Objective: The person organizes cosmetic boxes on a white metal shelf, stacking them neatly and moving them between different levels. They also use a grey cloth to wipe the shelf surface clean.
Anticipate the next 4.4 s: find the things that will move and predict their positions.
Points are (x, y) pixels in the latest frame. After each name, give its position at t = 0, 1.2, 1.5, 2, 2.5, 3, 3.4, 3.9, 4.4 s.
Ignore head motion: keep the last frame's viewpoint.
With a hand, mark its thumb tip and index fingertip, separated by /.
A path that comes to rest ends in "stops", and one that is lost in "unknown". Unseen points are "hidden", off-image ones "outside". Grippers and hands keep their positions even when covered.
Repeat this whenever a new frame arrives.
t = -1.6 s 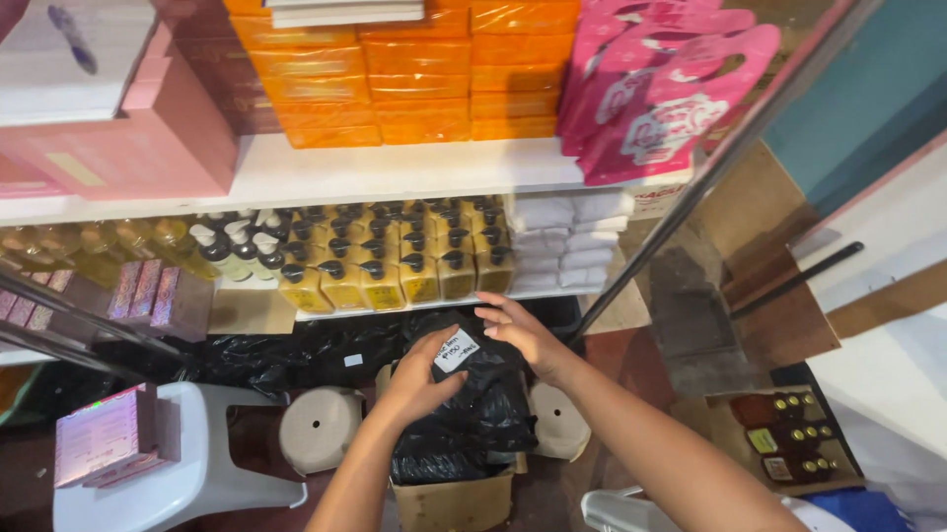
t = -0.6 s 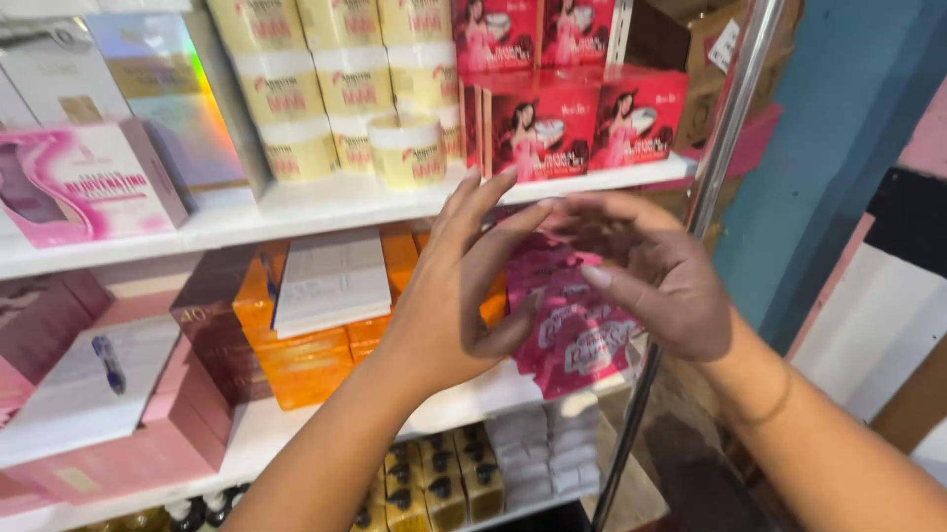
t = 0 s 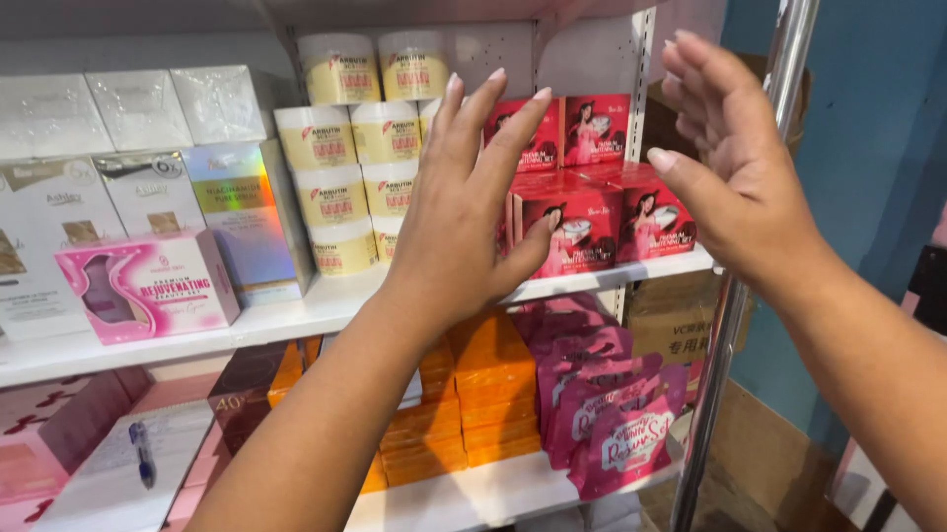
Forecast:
left hand: (547, 219)/(540, 97) outside outside outside (574, 5)/outside outside outside outside outside
right hand: (661, 166)/(690, 46) outside outside outside outside outside outside outside outside

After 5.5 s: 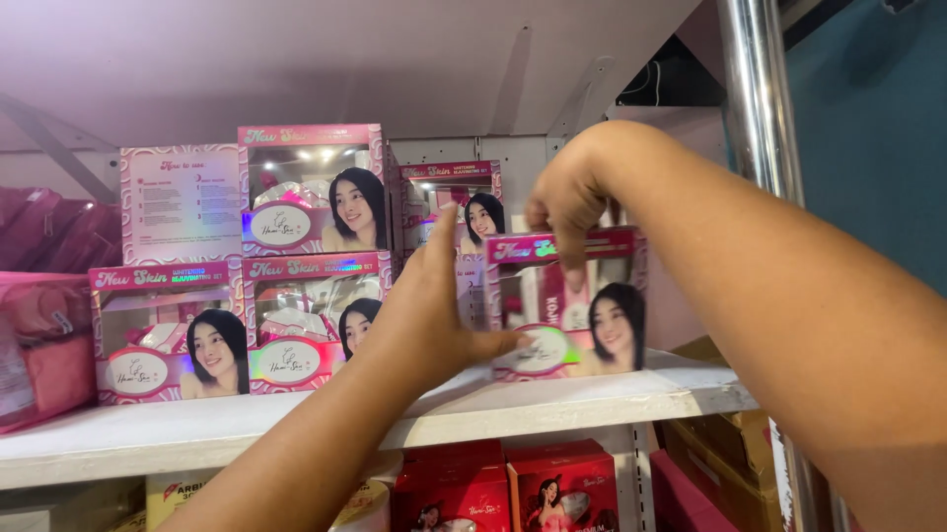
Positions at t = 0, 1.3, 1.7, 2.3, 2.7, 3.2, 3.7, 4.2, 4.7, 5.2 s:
pink New Skin window box: (565, 306) (454, 296) (461, 298) (454, 271) (467, 270) (470, 283) (479, 277) (486, 278) (427, 337) (415, 354)
pink New Skin box with instructions panel: hidden (574, 305) (577, 306) (582, 300) (583, 301) (587, 311) (608, 222) (519, 218) (433, 221) hidden
left hand: (521, 345)/(441, 205) (449, 326)/(456, 249) (456, 330)/(461, 249) (461, 294)/(477, 242) (456, 299)/(474, 247) (461, 318)/(452, 246) (475, 302)/(430, 214) (490, 306)/(432, 221) (413, 317)/(322, 230) (382, 313)/(302, 230)
right hand: (586, 285)/(557, 242) (561, 306)/(544, 248) (583, 313)/(573, 279) (584, 284)/(557, 237) (587, 306)/(578, 276) (608, 290)/(604, 282) (598, 192)/(595, 166) (489, 181)/(505, 224) (476, 222)/(468, 216) (495, 280)/(470, 240)

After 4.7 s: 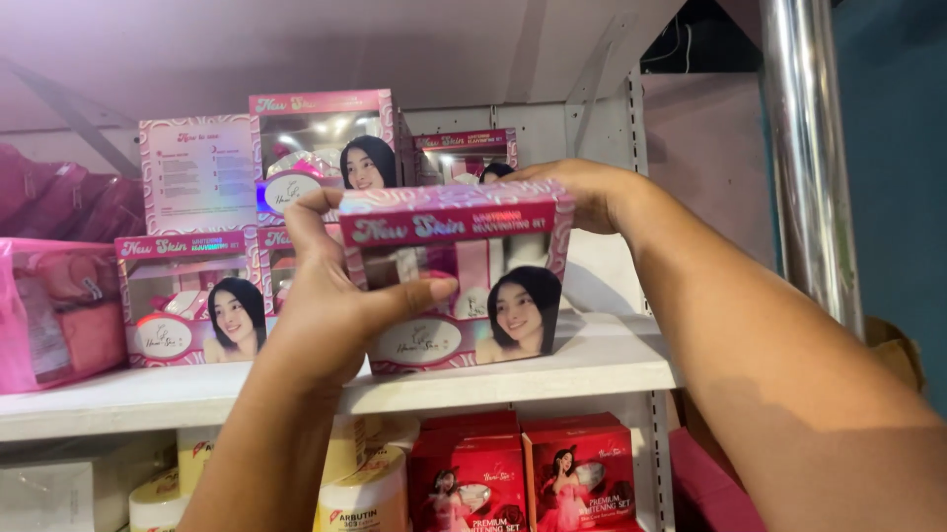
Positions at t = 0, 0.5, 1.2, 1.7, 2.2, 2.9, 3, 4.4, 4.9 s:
pink New Skin window box: (459, 284) (434, 282) (432, 281) (449, 279) (470, 270) (476, 341) (470, 386) outside hidden
pink New Skin box with instructions panel: (459, 189) hidden hidden hidden hidden (500, 208) (493, 244) outside outside
pink New Skin box with instructions panel: hidden hidden (539, 290) (552, 289) (578, 267) (521, 198) (510, 224) outside outside
left hand: (441, 281)/(353, 199) (412, 278)/(334, 201) (410, 278)/(348, 204) (425, 278)/(400, 209) (439, 269)/(444, 247) (454, 377)/(467, 284) (439, 422)/(443, 309) unknown
right hand: (499, 194)/(491, 189) (518, 253)/(494, 213) (517, 224)/(504, 222) (528, 186)/(545, 183) (630, 125)/(526, 150) (541, 383)/(658, 196) (543, 448)/(693, 254) outside unknown

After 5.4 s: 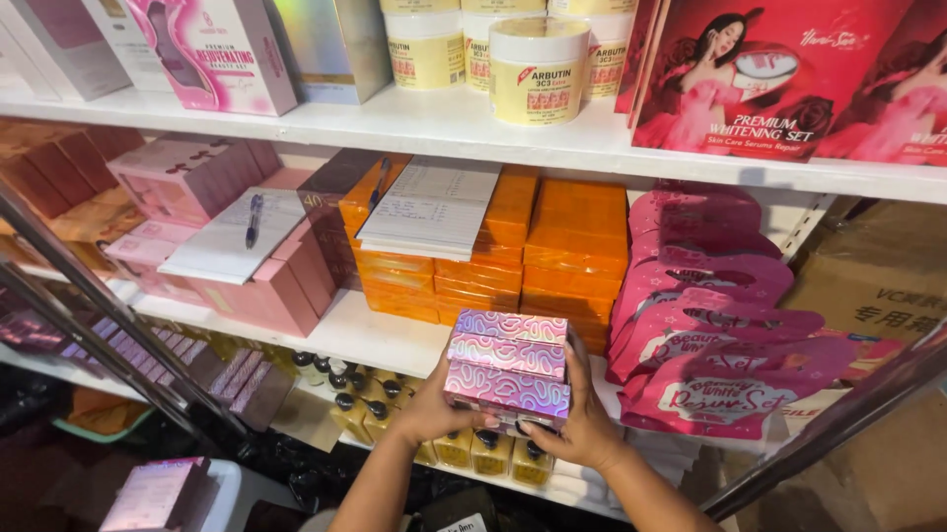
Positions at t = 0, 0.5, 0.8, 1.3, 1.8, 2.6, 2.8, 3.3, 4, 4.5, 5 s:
pink New Skin window box: (506, 396) (519, 360) (506, 346) (451, 342) (254, 374) (148, 453) (146, 447) (152, 454) (141, 443) (156, 444) (114, 439)
pink New Skin box with instructions panel: (507, 355) (523, 328) (517, 322) (501, 319) (359, 374) hidden hidden hidden hidden hidden hidden
pink New Skin box with instructions panel: (511, 325) (524, 305) (521, 300) (507, 300) (368, 355) hidden hidden hidden hidden hidden hidden
left hand: (493, 424)/(467, 334) (508, 402)/(476, 309) (509, 382)/(477, 304) (488, 391)/(470, 305) (345, 455)/(333, 374) (178, 476)/(187, 482) (172, 466)/(187, 477) (182, 468)/(193, 481) (200, 439)/(166, 421) (190, 447)/(155, 439) (220, 442)/(188, 422)
right hand: (523, 422)/(569, 344) (523, 401)/(573, 328) (518, 387)/(574, 321) (512, 395)/(566, 321) (365, 458)/(425, 374) (208, 480)/(238, 468) (197, 470)/(222, 467) (236, 456)/(261, 476) (252, 435)/(282, 451) (243, 434)/(275, 450) (271, 415)/(290, 416)

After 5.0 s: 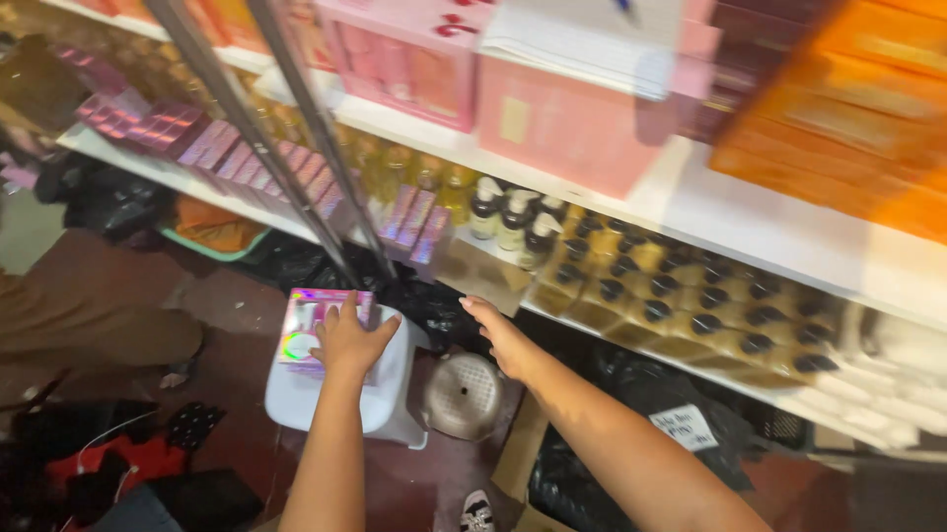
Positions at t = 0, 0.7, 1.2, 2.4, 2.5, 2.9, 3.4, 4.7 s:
pink New Skin window box: (323, 330) (422, 383) hidden hidden hidden hidden hidden hidden
left hand: (400, 321)/(352, 290) (800, 429)/(752, 326) outside unknown
right hand: (468, 302)/(466, 296) (878, 402)/(820, 356) outside unknown

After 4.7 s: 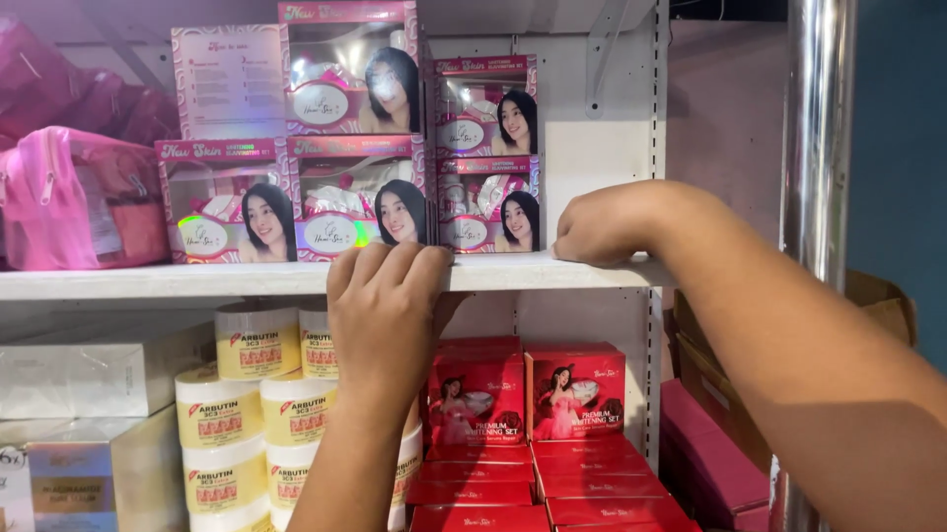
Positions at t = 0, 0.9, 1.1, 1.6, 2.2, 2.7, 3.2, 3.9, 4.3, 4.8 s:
stacked pair of pink New Skin boxes: (487, 157) (487, 157) (487, 157) (486, 169) (487, 168) (489, 164) (516, 156) (601, 127) (633, 107) (619, 100)
left hand: (467, 290)/(443, 266) (450, 295)/(440, 271) (441, 286)/(440, 271) (442, 284)/(439, 272) (441, 290)/(443, 273) (444, 289)/(444, 272) (444, 286)/(444, 273) (446, 288)/(443, 275) (445, 290)/(438, 281) (465, 309)/(443, 277)
right hand: (563, 257)/(570, 256) (521, 174)/(555, 129) (507, 162)/(538, 148) (500, 177)/(521, 169) (501, 166)/(528, 179) (505, 163)/(531, 185) (525, 152)/(552, 152) (615, 81)/(663, 69) (653, 51)/(685, 46) (668, 44)/(701, 55)

